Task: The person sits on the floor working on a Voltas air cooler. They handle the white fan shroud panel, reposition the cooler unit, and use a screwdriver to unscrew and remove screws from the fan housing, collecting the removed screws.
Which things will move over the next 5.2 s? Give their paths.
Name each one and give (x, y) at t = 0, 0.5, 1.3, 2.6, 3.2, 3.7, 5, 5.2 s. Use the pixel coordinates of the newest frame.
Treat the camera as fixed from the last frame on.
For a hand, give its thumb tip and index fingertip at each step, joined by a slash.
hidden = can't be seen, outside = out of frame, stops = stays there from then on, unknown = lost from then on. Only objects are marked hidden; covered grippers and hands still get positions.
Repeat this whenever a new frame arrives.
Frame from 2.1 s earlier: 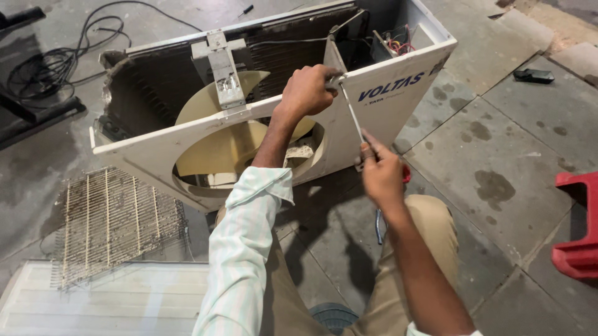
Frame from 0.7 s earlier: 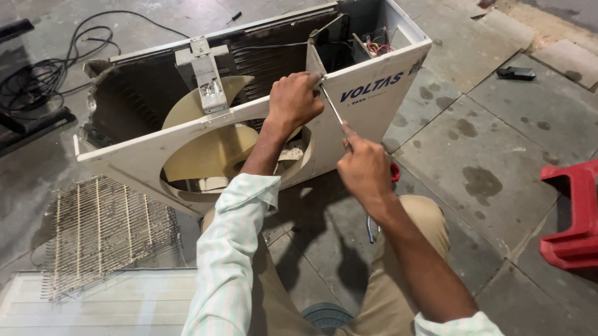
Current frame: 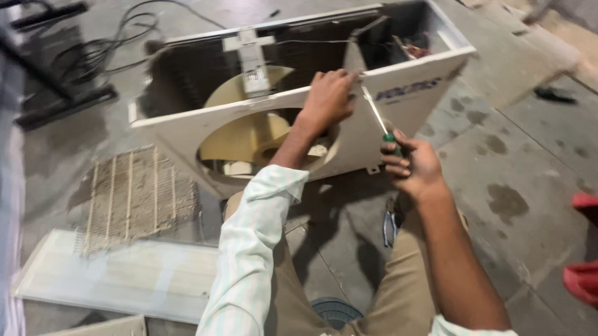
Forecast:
green-handled screwdriver: (383, 129) (329, 149) (317, 142) (327, 163) (331, 173) (336, 167) (332, 158) (330, 164)
white Voltas cooler unit: (299, 105) (299, 105) (289, 100) (313, 94) (300, 100) hidden (312, 94) (312, 94)
left hand: (351, 94)/(357, 69) (143, 82)/(107, 85) (133, 123)/(144, 131) (116, 110)/(132, 110) (112, 100)/(138, 115) unknown
right hand: (396, 134)/(387, 127) (344, 152)/(327, 136) (337, 146)/(318, 139) (342, 168)/(325, 158) (348, 179)/(332, 170) (353, 172)/(339, 163) (349, 166)/(337, 157) (345, 170)/(332, 160)

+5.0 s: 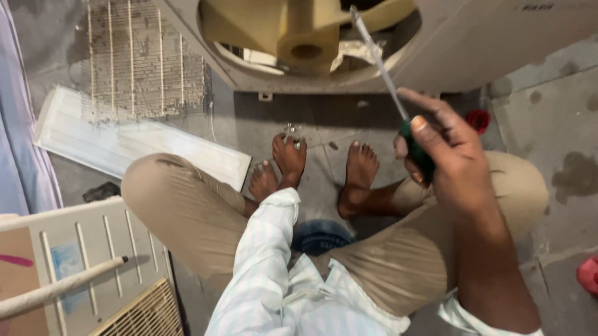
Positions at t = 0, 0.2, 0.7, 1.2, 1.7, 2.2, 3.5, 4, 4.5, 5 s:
green-handled screwdriver: (394, 99) (388, 106) (383, 104) (384, 89) (374, 85) (371, 93) (326, 91) (328, 79) (322, 79) (311, 67)
small metal screw: hidden hidden hidden outside (330, 3) (324, 21) outside outside outside outside
left hand: (305, 138)/(294, 136) (304, 136)/(294, 136) (330, 66)/(334, 58) outside outside (311, 12)/(328, 4) outside outside outside outside
right hand: (418, 121)/(402, 96) (408, 125)/(392, 99) (398, 127)/(390, 96) (388, 122)/(391, 88) (383, 124)/(383, 91) (376, 129)/(377, 96) (317, 125)/(320, 102) (319, 111)/(322, 94) (314, 108)/(318, 88) (304, 85)/(307, 69)

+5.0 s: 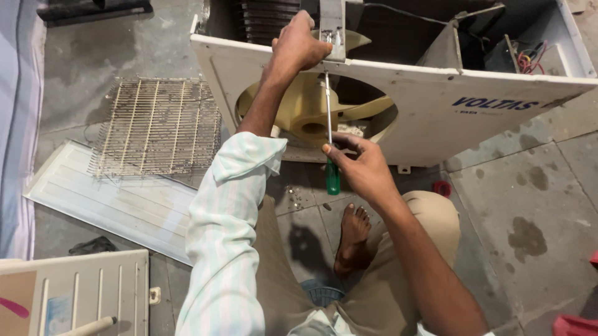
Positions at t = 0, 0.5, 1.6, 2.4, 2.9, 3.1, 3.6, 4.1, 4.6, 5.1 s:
green-handled screwdriver: (330, 136) (327, 134) (335, 138) (325, 137) (323, 135) (322, 135) (325, 134) (324, 134) (321, 132) (314, 134)
left hand: (330, 48)/(310, 24) (323, 45)/(306, 20) (353, 53)/(341, 53) (350, 52)/(342, 55) (350, 52)/(343, 54) (349, 52)/(343, 54) (351, 53)/(344, 55) (353, 52)/(346, 51) (350, 52)/(341, 51) (349, 51)/(313, 17)
right hand: (326, 148)/(325, 138) (323, 146)/(322, 136) (331, 152)/(331, 140) (322, 151)/(321, 140) (320, 150)/(319, 138) (319, 150)/(319, 138) (322, 149)/(322, 137) (320, 149)/(321, 137) (320, 145)/(317, 134) (317, 142)/(313, 146)

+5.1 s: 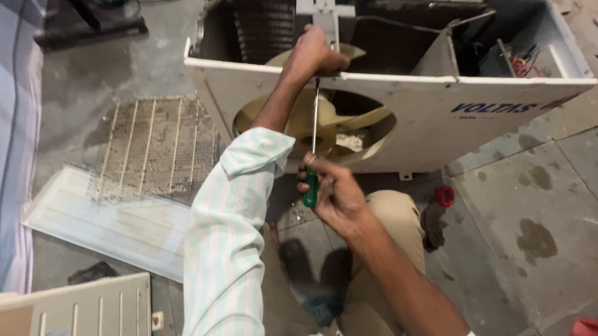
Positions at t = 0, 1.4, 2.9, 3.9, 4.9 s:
left hand: (344, 63)/(306, 32) (339, 64)/(322, 64) (349, 62)/(328, 59) (347, 62)/(325, 56) (350, 63)/(318, 45)

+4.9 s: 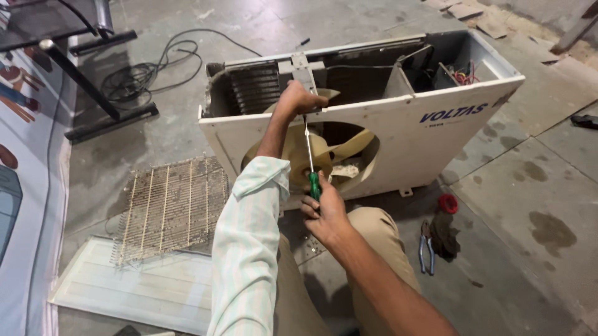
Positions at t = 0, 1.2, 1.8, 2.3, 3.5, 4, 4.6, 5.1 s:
green-handled screwdriver: (311, 162) (317, 158) (308, 160) (311, 157) (310, 156) (321, 150) (328, 139) (323, 132)
left hand: (329, 101)/(301, 94) (332, 101)/(305, 95) (338, 99)/(291, 85) stops
right hand: (321, 171)/(308, 176) (323, 155)/(317, 165) (313, 158)/(309, 170) (319, 158)/(309, 163) (317, 153)/(303, 157) (320, 163)/(321, 150) (321, 136)/(322, 147) (326, 148)/(330, 135)

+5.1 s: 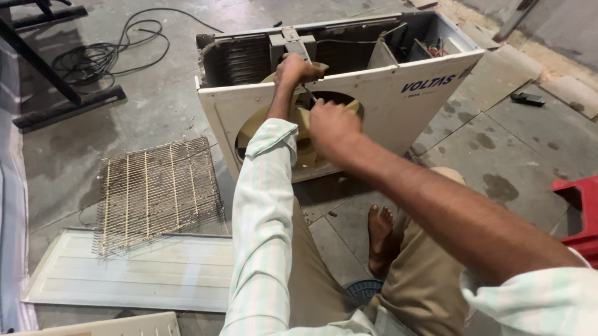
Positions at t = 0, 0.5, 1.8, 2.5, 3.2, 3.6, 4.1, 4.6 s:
green-handled screwdriver: (317, 103) (321, 102) (321, 121) (327, 126) (327, 108) (322, 115) (320, 126) (319, 126)
white Voltas cooler unit: (342, 90) (342, 90) (342, 90) (342, 90) (342, 90) (343, 95) (334, 96) (333, 98)
left hand: (329, 71)/(285, 57) (329, 72)/(301, 67) (318, 65)/(295, 72) (293, 77)/(291, 61) (299, 110)/(309, 102) (313, 98)/(293, 59) (311, 100)/(297, 70) (312, 100)/(293, 86)
right hand: (320, 118)/(322, 106) (327, 124)/(327, 112) (322, 119)/(314, 117) (329, 118)/(320, 109) (325, 164)/(328, 159) (327, 168)/(342, 161) (338, 173)/(339, 159) (333, 159)/(340, 151)

